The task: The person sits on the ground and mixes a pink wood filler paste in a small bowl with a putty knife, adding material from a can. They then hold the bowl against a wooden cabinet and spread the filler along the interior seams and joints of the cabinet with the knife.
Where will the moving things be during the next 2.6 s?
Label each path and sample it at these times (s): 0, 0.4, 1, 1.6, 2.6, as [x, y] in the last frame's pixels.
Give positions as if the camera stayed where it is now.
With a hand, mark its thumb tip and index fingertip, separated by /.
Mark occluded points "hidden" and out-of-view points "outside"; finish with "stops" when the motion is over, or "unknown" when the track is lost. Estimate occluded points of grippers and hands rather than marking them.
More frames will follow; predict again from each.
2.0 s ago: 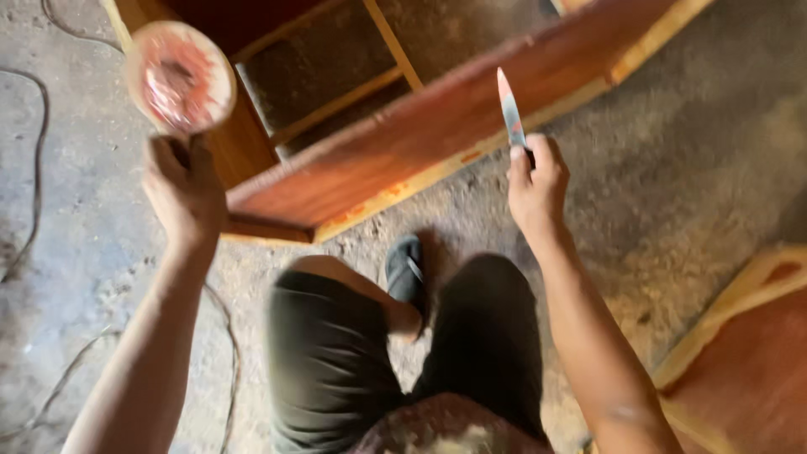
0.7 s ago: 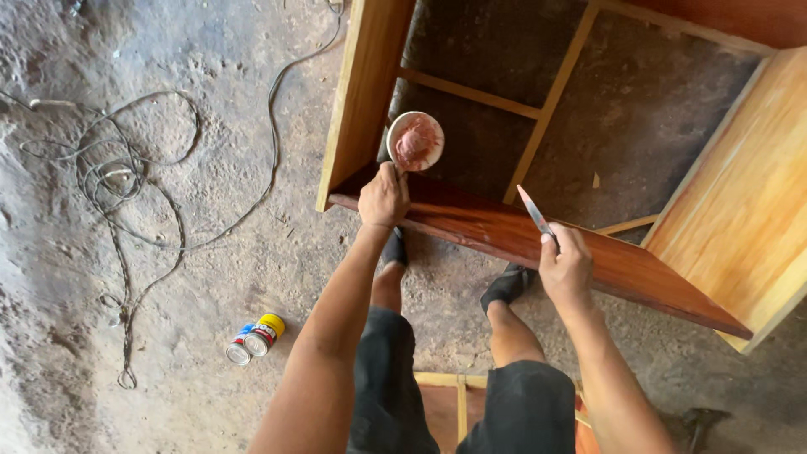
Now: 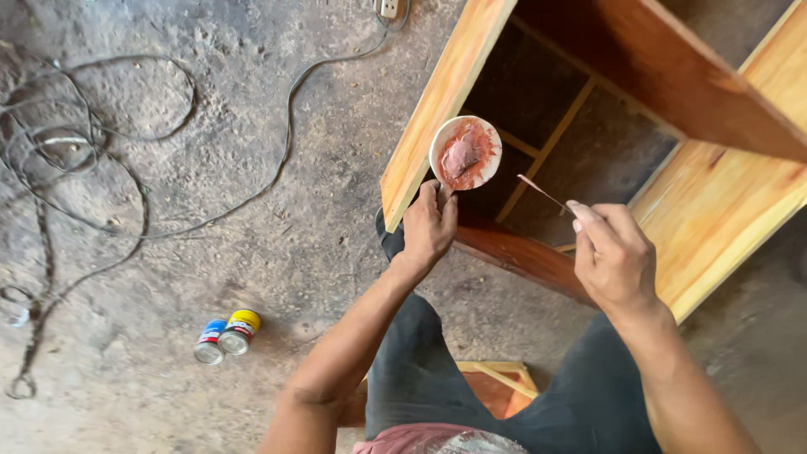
small bowl of pink filler: [465, 153] [472, 127] [526, 95] [473, 47] [464, 44]
putty knife: [550, 198] [505, 144] [562, 114] hidden hidden
left hand: [454, 198]/[441, 188] [462, 176]/[450, 170] [521, 139]/[512, 134] [461, 76]/[456, 65] [457, 87]/[456, 77]
right hand: [580, 225]/[571, 204] [546, 157]/[523, 139] [591, 117]/[580, 108] [525, 42]/[524, 21] [488, 15]/[489, 12]

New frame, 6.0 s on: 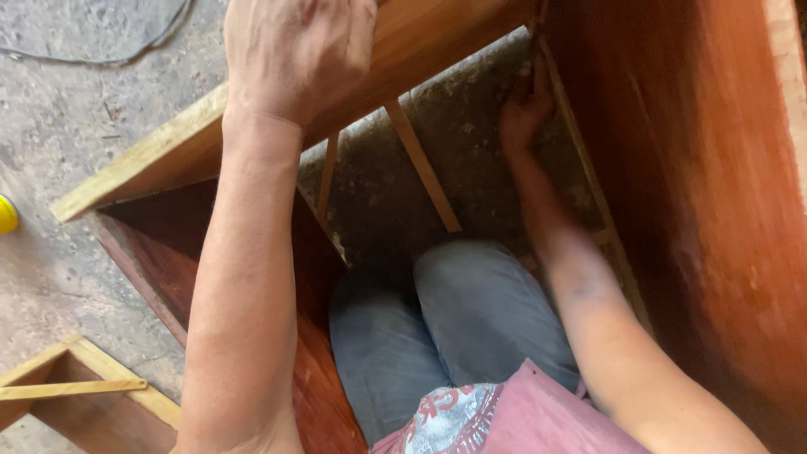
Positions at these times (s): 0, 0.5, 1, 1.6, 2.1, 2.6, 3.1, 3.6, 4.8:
putty knife: hidden [539, 21] [532, 20] [532, 7] outside outside [547, 5] outside outside
left hand: outside/[339, 18] outside unknown
right hand: [530, 43]/[542, 8] [543, 34]/[552, 14] [515, 40]/[546, 0] [514, 34]/[526, 12] [519, 22]/[516, 16] [515, 17]/outside [533, 42]/outside [561, 24]/outside [554, 42]/outside

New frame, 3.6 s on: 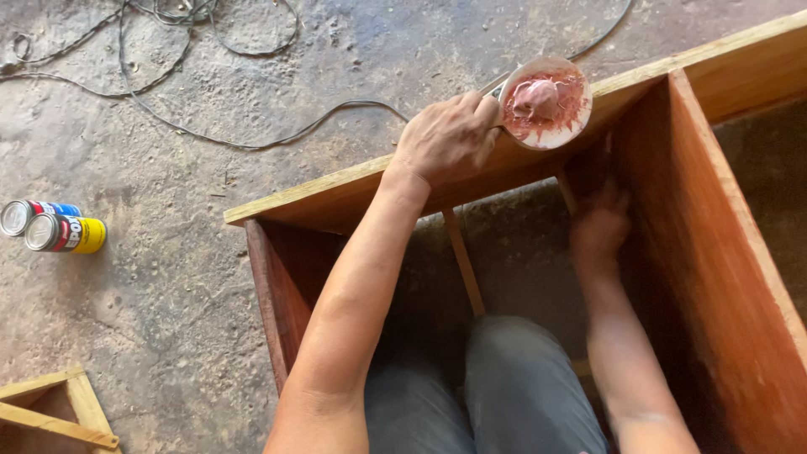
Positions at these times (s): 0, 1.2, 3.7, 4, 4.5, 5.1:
small bowl of pink filler: [546, 103] [549, 104] [548, 132] [540, 114] [541, 123] [547, 113]
putty knife: [608, 156] [604, 153] [653, 151] [638, 118] [615, 148] [604, 127]
left hand: [494, 130]/[481, 117] [496, 132]/[483, 120] [500, 127]/[486, 119] [494, 130]/[477, 126] [494, 129]/[478, 125] [508, 118]/[487, 114]
right hand: [587, 183]/[619, 145] [581, 194]/[607, 153] [638, 181]/[645, 174] [593, 155]/[648, 120] [610, 185]/[624, 154] [635, 145]/[632, 136]

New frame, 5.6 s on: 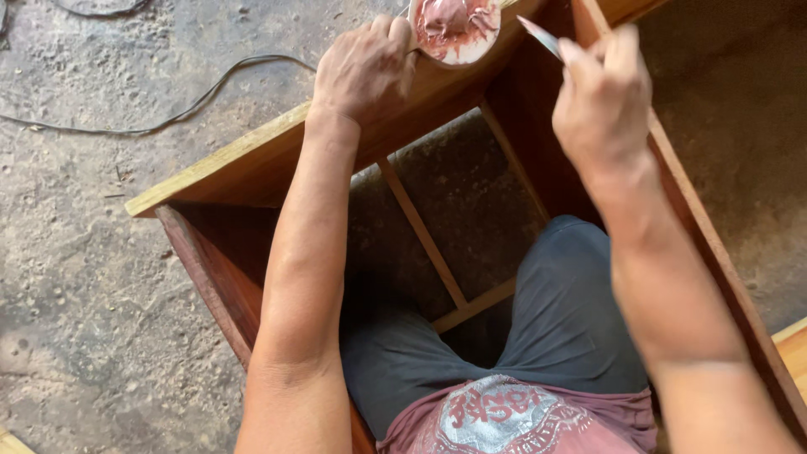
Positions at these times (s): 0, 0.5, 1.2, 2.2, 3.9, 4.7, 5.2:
small bowl of pink filler: [454, 26] [452, 10] [454, 10] [456, 13] [416, 14] [428, 17] [435, 11]
putty knife: [545, 39] [556, 34] [568, 28] hidden hidden [534, 12] outside
left hand: [414, 48]/[396, 44] [416, 38]/[399, 26] [416, 43]/[398, 27] [416, 48]/[400, 31] [382, 12]/[380, 11] [393, 15]/[371, 13] [394, 32]/[376, 16]
right hand: [576, 71]/[569, 56] [561, 79]/[569, 44] [559, 76]/[566, 50] [554, 75]/[559, 44] [540, 15]/outside [531, 26]/[537, 3] [614, 8]/outside

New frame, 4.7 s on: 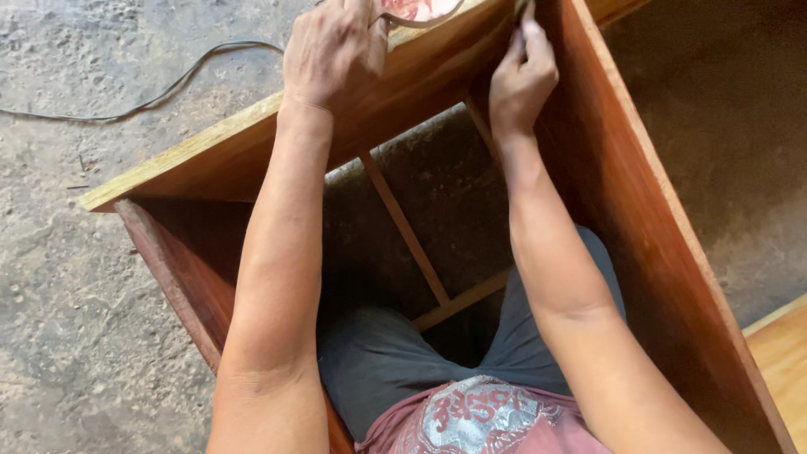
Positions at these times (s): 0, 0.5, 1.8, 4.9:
small bowl of pink filler: [420, 10] [426, 4] [424, 54] hidden
putty knife: [525, 10] outside hidden [543, 68]
left hand: [383, 6]/[361, 2] [384, 24]/[366, 6] [361, 42]/[358, 48] unknown
right hand: [522, 24]/[529, 1] [604, 10]/outside [491, 72]/[499, 61] [595, 90]/[576, 81]

